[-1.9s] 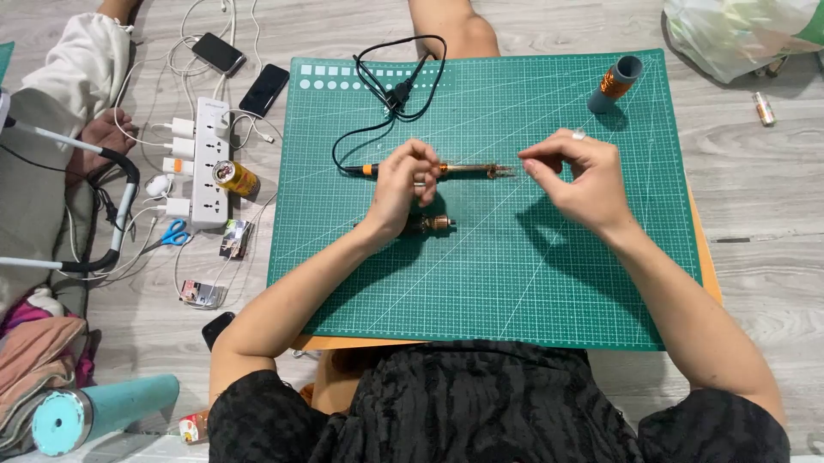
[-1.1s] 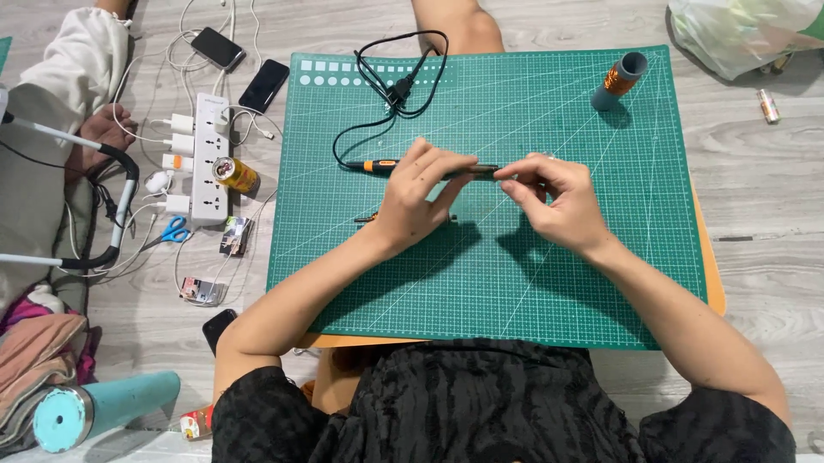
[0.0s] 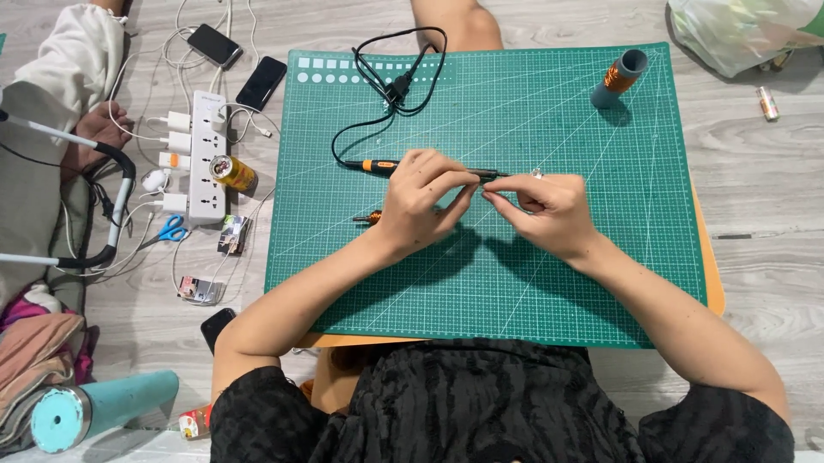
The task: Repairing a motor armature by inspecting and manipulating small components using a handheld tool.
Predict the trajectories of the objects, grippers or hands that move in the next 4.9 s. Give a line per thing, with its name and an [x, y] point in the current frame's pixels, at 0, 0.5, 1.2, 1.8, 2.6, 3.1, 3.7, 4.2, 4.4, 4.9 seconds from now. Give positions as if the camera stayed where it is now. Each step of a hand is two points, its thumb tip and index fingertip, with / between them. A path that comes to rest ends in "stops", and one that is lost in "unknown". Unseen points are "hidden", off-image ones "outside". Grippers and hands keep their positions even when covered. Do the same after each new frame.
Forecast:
thin copper wire: [482, 184] [477, 187] [481, 174] [482, 183] [484, 183] [485, 178] [480, 169] [479, 175] [483, 177] [490, 167]
left hand: [477, 178]/[479, 180] [466, 175]/[470, 177] [416, 135]/[421, 136] [442, 149]/[444, 156] [481, 194]/[471, 193] [465, 182]/[471, 182] [452, 167]/[455, 167] [457, 161]/[461, 138] [461, 169]/[454, 137] [454, 163]/[448, 147]
right hand: [496, 190]/[488, 188] [493, 190]/[484, 192] [503, 182]/[492, 178] [493, 189]/[490, 186] [495, 179]/[492, 179] [504, 169]/[502, 169] [510, 171]/[499, 171] [506, 177]/[498, 181] [512, 171]/[503, 175] [521, 161]/[513, 166]

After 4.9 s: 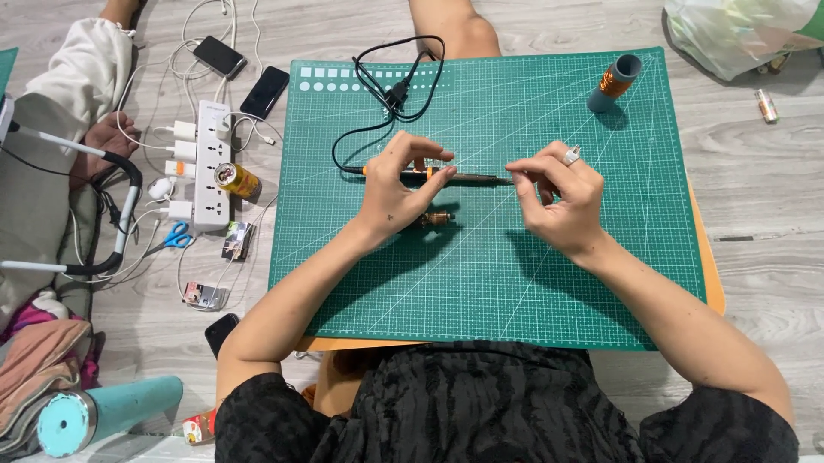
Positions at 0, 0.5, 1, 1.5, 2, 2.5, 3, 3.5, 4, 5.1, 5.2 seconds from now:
thin copper wire: [487, 168] [479, 168] [495, 150] [476, 176] [471, 183] [470, 175] [475, 176] [466, 189] [486, 169] [465, 190] [466, 190]
left hand: [452, 165]/[446, 149] [447, 159]/[447, 150] [452, 165]/[453, 146] [443, 158]/[444, 144] [463, 188]/[468, 176] [415, 141]/[429, 144] [408, 138]/[417, 135] [463, 179]/[467, 176] [460, 183]/[471, 174] [453, 179]/[455, 171] [453, 179]/[458, 172]
right hand: [518, 162]/[509, 167] [513, 170]/[505, 172] [540, 146]/[519, 146] [517, 182]/[499, 190] [487, 188]/[481, 187] [499, 182]/[495, 188] [506, 182]/[500, 187] [478, 202]/[474, 200] [522, 166]/[501, 160] [503, 197]/[483, 199] [504, 197]/[483, 200]

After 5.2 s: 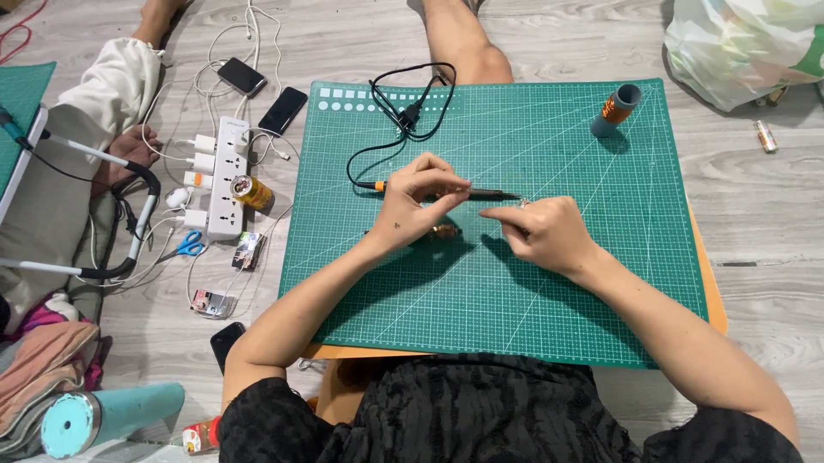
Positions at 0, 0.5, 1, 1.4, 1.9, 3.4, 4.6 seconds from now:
thin copper wire: [475, 203] [474, 207] [487, 196] [506, 186] [503, 184] [490, 185] [481, 212]
left hand: [463, 192]/[468, 186] [462, 187]/[466, 181] [464, 194]/[472, 192] [473, 213]/[482, 203] [465, 198]/[478, 198] [459, 183]/[463, 177] [471, 204]/[473, 197]
right hand: [511, 211]/[491, 213] [511, 213]/[490, 218] [531, 190]/[507, 193] [551, 169]/[530, 168] [550, 169]/[531, 171] [537, 196]/[519, 180] [496, 213]/[490, 212]

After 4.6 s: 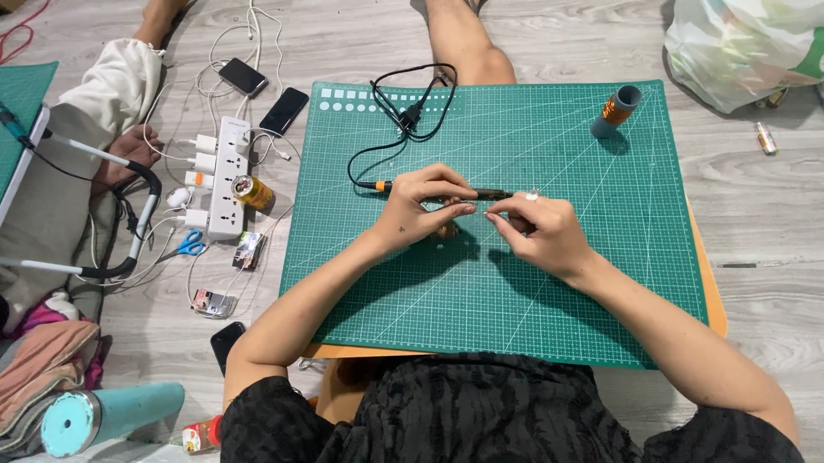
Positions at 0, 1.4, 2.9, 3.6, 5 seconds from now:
thin copper wire: [482, 212] [486, 201] [487, 212] [478, 201] [493, 192]
left hand: [472, 204]/[474, 197] [474, 202]/[476, 205] [472, 204]/[477, 213] [461, 187]/[472, 193] [475, 212]/[475, 202]
right hand: [496, 213]/[490, 212] [511, 200]/[500, 198] [526, 188]/[511, 185] [509, 201]/[495, 206] [531, 184]/[510, 179]

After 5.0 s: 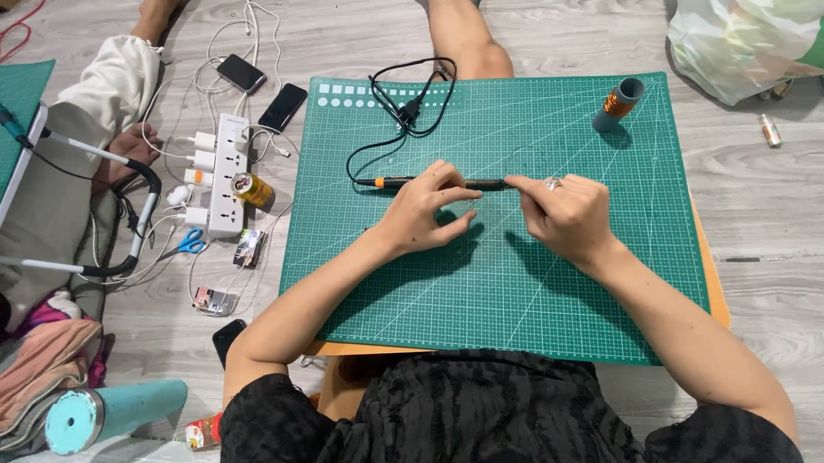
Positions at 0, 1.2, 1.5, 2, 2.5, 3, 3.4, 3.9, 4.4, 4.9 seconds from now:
left hand: [475, 208]/[475, 199] [463, 189]/[475, 190] [480, 205]/[485, 198] [469, 190]/[478, 194] [454, 188]/[474, 188] [434, 176]/[467, 179] [446, 191]/[475, 184] [456, 203]/[482, 199] [459, 216]/[487, 199] [473, 209]/[492, 188]
right hand: [531, 180]/[510, 175] [534, 185]/[515, 180] [525, 189]/[512, 186] [521, 193]/[507, 190] [526, 189]/[512, 187] [529, 189]/[516, 186] [522, 189]/[510, 187] [500, 198]/[496, 194] [504, 193]/[494, 183] [521, 185]/[498, 184]

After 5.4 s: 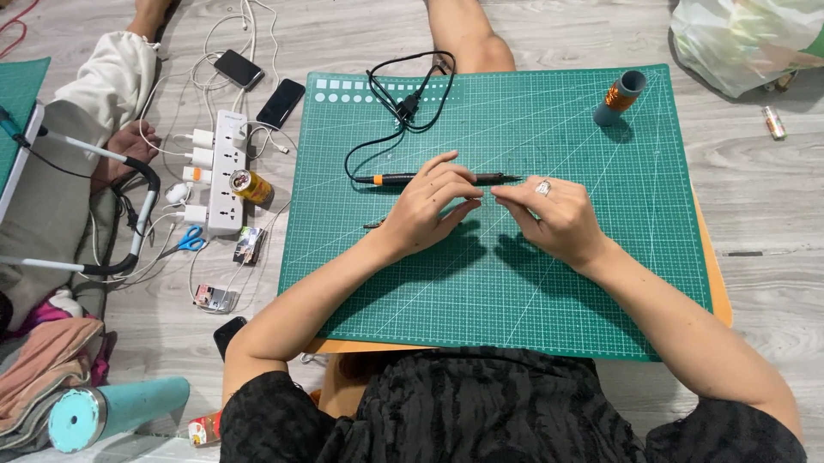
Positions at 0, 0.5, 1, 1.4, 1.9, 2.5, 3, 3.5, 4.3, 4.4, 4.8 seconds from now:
thin copper wire: [488, 192] [488, 196] [477, 206] [469, 212] [476, 200] [481, 197] [480, 205] [481, 212] stops
left hand: [481, 197]/[484, 189] [478, 212]/[482, 198] [473, 191]/[465, 197] [467, 191]/[465, 197] [474, 205]/[483, 195] [477, 190]/[476, 189] [477, 198]/[478, 189] [480, 205]/[479, 198] stops
right hand: [504, 191]/[491, 190] [502, 194]/[496, 196] [489, 216]/[477, 212] [477, 227]/[465, 224] [493, 210]/[470, 207] [492, 204]/[479, 204] [494, 215]/[479, 211] [486, 218]/[478, 217] [484, 232]/[477, 230] [484, 231]/[478, 228] [484, 231]/[480, 224]

